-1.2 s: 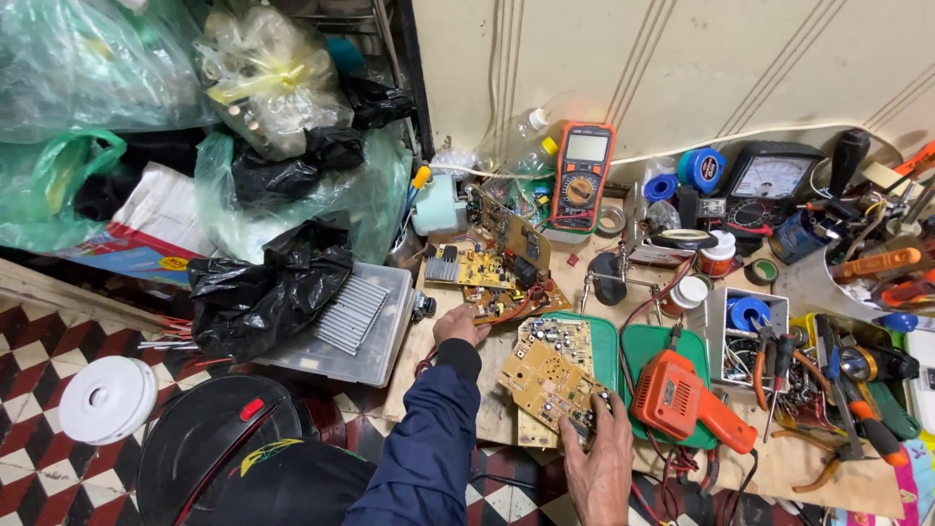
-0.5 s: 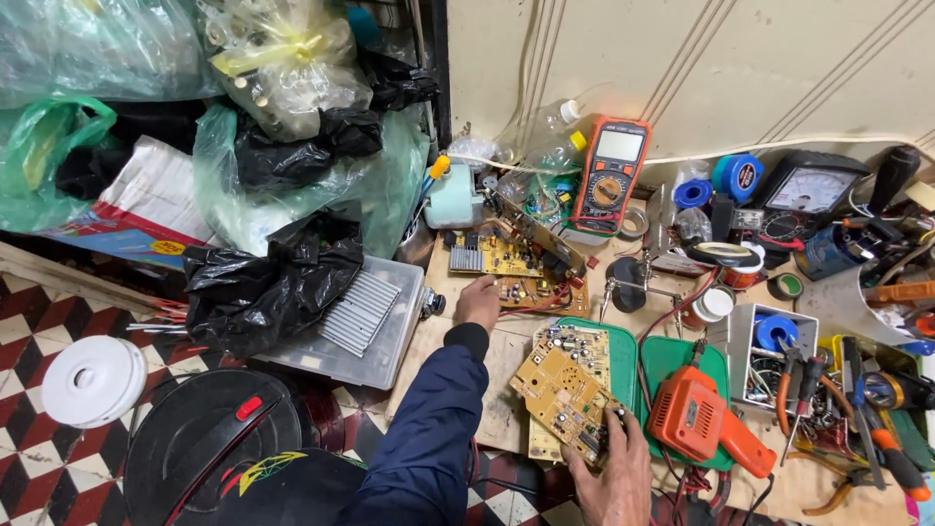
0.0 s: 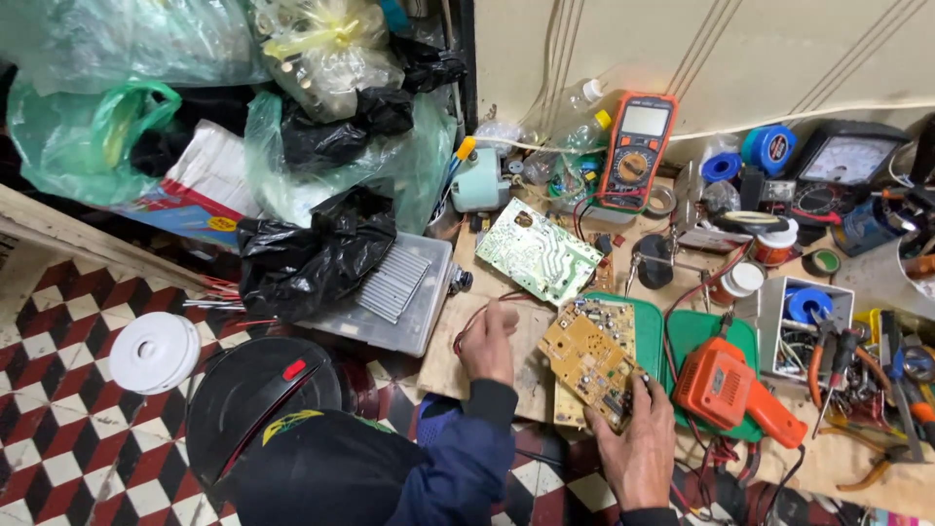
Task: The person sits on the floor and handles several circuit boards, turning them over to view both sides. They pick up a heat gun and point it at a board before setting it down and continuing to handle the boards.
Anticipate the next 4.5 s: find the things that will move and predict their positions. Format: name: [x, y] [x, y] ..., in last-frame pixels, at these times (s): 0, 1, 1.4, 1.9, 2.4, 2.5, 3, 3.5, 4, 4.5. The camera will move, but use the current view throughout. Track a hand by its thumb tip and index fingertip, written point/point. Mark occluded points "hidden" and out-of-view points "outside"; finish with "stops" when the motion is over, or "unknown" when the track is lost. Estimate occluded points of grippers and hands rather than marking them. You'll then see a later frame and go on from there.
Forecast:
tan circuit board: [592, 362] [561, 371] [560, 373] [562, 372] [561, 373] [560, 373] [556, 377] [555, 379] [554, 378] [566, 378]
left hand: [492, 305]/[513, 317] [527, 385]/[525, 379] [538, 402]/[527, 383] [542, 408]/[531, 389] [544, 409]/[535, 394] [543, 409]/[535, 394] [553, 413]/[534, 397] [555, 414]/[533, 393] [553, 412]/[533, 393] [571, 423]/[556, 395]
right hand: [587, 414]/[638, 375] [622, 424]/[620, 399] [620, 421]/[622, 399] [623, 421]/[622, 400] [622, 422]/[617, 403] [622, 422]/[617, 404] [621, 421]/[617, 404] [619, 424]/[616, 405] [620, 423]/[617, 404] [615, 424]/[604, 407]

